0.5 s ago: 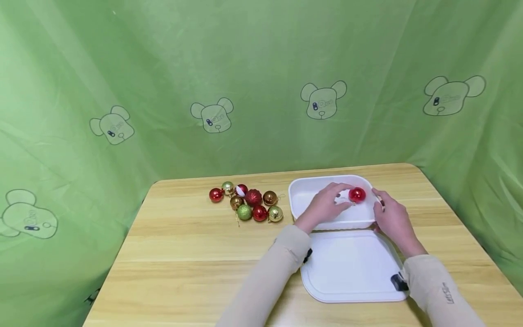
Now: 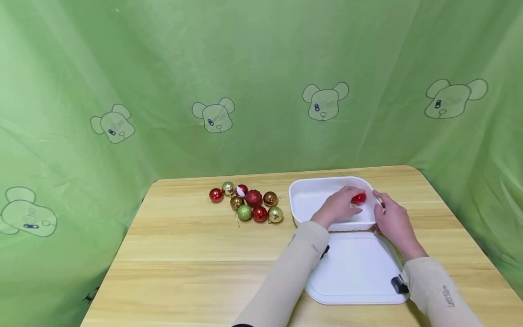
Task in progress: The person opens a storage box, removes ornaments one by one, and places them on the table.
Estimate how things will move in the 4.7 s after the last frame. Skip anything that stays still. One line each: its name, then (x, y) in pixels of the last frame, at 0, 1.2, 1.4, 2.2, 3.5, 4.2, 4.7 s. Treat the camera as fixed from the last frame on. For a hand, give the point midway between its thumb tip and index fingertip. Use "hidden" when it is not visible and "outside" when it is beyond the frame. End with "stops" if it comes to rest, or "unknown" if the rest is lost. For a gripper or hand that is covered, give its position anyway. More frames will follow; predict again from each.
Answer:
shiny red ball ornament: (358, 197) (354, 202) (351, 200) (333, 200) (306, 198) (282, 194) (259, 195)
left hand: (374, 199) (371, 202) (369, 200) (350, 199) (322, 198) (299, 194) (276, 195)

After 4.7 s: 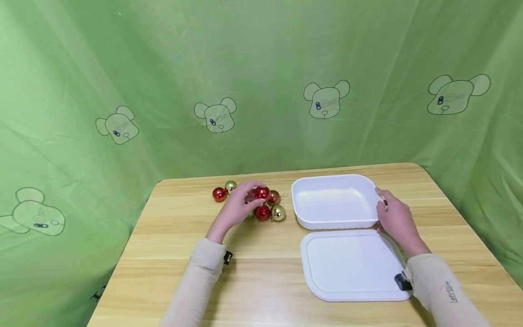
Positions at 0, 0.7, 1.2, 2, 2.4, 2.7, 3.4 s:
shiny red ball ornament: (261, 193) (240, 195) (228, 196) (224, 199) (225, 200) stops
shiny red ball ornament: (219, 194) (219, 194) (219, 194) (215, 191) (213, 189) stops
left hand: (278, 194) (255, 195) (243, 194) (240, 198) stops

